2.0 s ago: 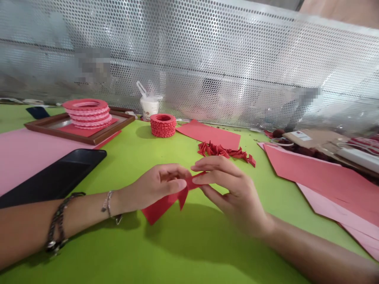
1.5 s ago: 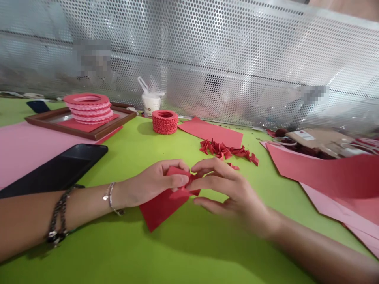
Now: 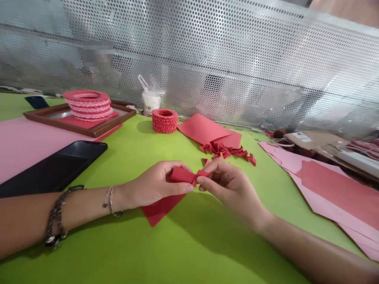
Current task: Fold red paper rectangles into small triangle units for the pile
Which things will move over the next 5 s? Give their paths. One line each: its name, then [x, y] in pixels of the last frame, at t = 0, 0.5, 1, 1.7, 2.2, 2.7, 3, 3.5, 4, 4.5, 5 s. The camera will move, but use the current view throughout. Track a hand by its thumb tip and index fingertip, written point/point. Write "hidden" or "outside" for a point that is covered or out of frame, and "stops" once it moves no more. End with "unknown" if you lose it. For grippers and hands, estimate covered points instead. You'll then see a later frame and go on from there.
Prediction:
red paper piece folded into a triangle unit: [187, 176] [187, 172] [189, 168] [197, 193] [195, 183] [190, 194] [187, 197] [188, 195] [192, 181] [191, 176] [190, 181]
small stack of red paper rectangles: [161, 207] [161, 204] [161, 199] [163, 169] [162, 198] [161, 205] [160, 207] [159, 207] [160, 203] stops
left hand: [195, 187]/[191, 181] [193, 182]/[187, 183] [192, 178]/[189, 180] [193, 191]/[179, 199] [194, 184]/[189, 197] [193, 181]/[186, 195] [192, 179]/[187, 193] [194, 180]/[188, 191] [193, 179]/[190, 185] [191, 172]/[188, 182] [192, 176]/[192, 185]
right hand: [197, 179]/[203, 180] [195, 182]/[195, 186] [196, 179]/[193, 181] [194, 183]/[196, 187] [199, 180]/[202, 175] [198, 200]/[191, 197] [190, 214]/[184, 201] [192, 209]/[183, 198] [196, 181]/[195, 178] [193, 191]/[193, 172] [204, 184]/[197, 182]

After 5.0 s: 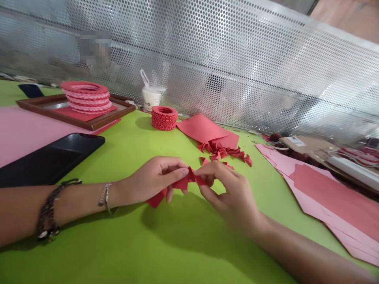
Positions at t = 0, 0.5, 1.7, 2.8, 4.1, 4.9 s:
red paper piece folded into a triangle unit: [188, 178] [186, 186] [184, 194] [184, 196] [188, 174] [185, 175]
small stack of red paper rectangles: [158, 197] [159, 198] [157, 201] [161, 164] [157, 205] [156, 207]
left hand: [191, 173]/[190, 182] [191, 175]/[189, 185] [193, 186]/[189, 194] [192, 182]/[183, 193] [191, 179]/[185, 192] [192, 184]/[184, 198]
right hand: [202, 182]/[196, 179] [194, 192]/[189, 193] [187, 191]/[187, 180] [188, 189]/[198, 207] [199, 169]/[195, 182] [194, 175]/[195, 183]

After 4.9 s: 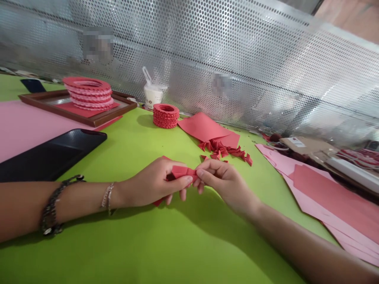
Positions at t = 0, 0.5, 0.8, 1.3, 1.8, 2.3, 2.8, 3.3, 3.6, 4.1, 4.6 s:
red paper piece folded into a triangle unit: [187, 172] [186, 171] [191, 168] [189, 164] [188, 167] [188, 173] [191, 184] [192, 175] [192, 174] [192, 180] [191, 177]
left hand: [194, 181]/[186, 194] [193, 179]/[189, 191] [193, 173]/[184, 186] [192, 169]/[183, 181] [196, 175]/[183, 186] [197, 182]/[184, 190] [191, 195]/[187, 200] [192, 174]/[184, 193] [192, 171]/[182, 193] [193, 178]/[182, 201] [194, 176]/[182, 197]
right hand: [196, 172]/[197, 180] [194, 176]/[197, 177] [198, 176]/[200, 174] [198, 186]/[190, 186] [196, 197]/[194, 201] [192, 200]/[191, 200] [195, 191]/[197, 191] [197, 191]/[195, 172] [202, 189]/[196, 182] [199, 191]/[194, 183] [198, 188]/[198, 183]

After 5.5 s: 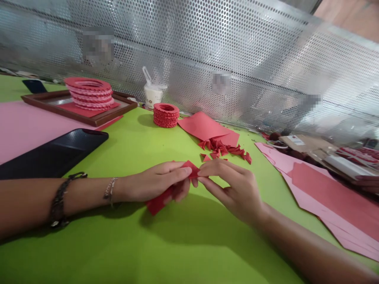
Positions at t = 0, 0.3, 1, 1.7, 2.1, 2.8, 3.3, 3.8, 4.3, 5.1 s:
small stack of red paper rectangles: [159, 202] [159, 201] [159, 202] [162, 202] [162, 203] [165, 163] [170, 182] [168, 196] [176, 185] [186, 174]
left hand: [194, 168]/[188, 188] [194, 172]/[190, 185] [195, 176]/[194, 184] [197, 178]/[188, 197] [196, 181]/[194, 191] [198, 183]/[195, 196] [165, 195]/[184, 171] [152, 209]/[184, 171] [182, 183]/[191, 174] [180, 156]/[186, 161]
right hand: [200, 179]/[199, 181] [198, 176]/[201, 179] [197, 176]/[197, 179] [195, 186]/[196, 187] [198, 180]/[190, 176] [199, 173]/[197, 177] [198, 172]/[193, 154] [193, 185]/[184, 171] [204, 167]/[195, 153] [197, 171]/[198, 181]

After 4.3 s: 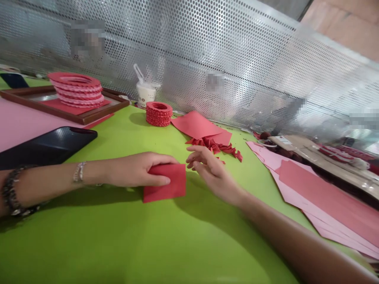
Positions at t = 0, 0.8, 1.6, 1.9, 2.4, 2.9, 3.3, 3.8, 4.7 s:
small stack of red paper rectangles: [166, 183] [176, 172] [178, 164] [181, 168] [183, 173] [184, 165] [185, 164] [184, 169] [185, 171]
left hand: [172, 181]/[182, 172] [170, 154]/[177, 159] [176, 169]/[174, 170] [177, 168]/[177, 168] [180, 169]/[166, 175] [178, 164]/[169, 175] [178, 164]/[168, 178] [178, 164]/[168, 177] [177, 164]/[168, 175]
right hand: [194, 165]/[186, 151] [188, 169]/[189, 178] [190, 165]/[187, 148] [188, 166]/[184, 168] [187, 165]/[187, 169] [194, 159]/[191, 168] [193, 159]/[193, 171] [191, 162]/[197, 176] [196, 158]/[199, 177]

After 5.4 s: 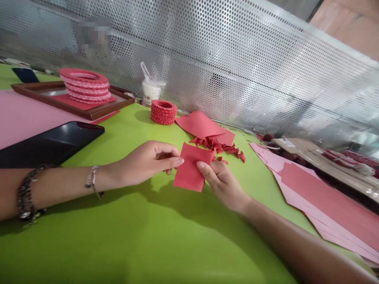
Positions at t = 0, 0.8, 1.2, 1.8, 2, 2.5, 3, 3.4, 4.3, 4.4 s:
small stack of red paper rectangles: [192, 167] [193, 162] [184, 166] [183, 164] [179, 183] [178, 191] [190, 176] [191, 182] [188, 181] [186, 182]
left hand: [184, 161]/[175, 171] [183, 160]/[175, 172] [182, 175]/[168, 180] [184, 171]/[181, 169] [184, 166]/[186, 164] [179, 176]/[177, 181] [173, 154]/[170, 158] [186, 173]/[172, 186] [183, 169]/[165, 183] [182, 165]/[167, 180]
right hand: [196, 164]/[207, 185] [189, 170]/[192, 191] [200, 156]/[201, 167] [198, 163]/[199, 179] [192, 172]/[198, 188] [186, 178]/[201, 195] [195, 166]/[209, 184] [194, 169]/[188, 171] [215, 156]/[212, 159] [212, 156]/[207, 153]

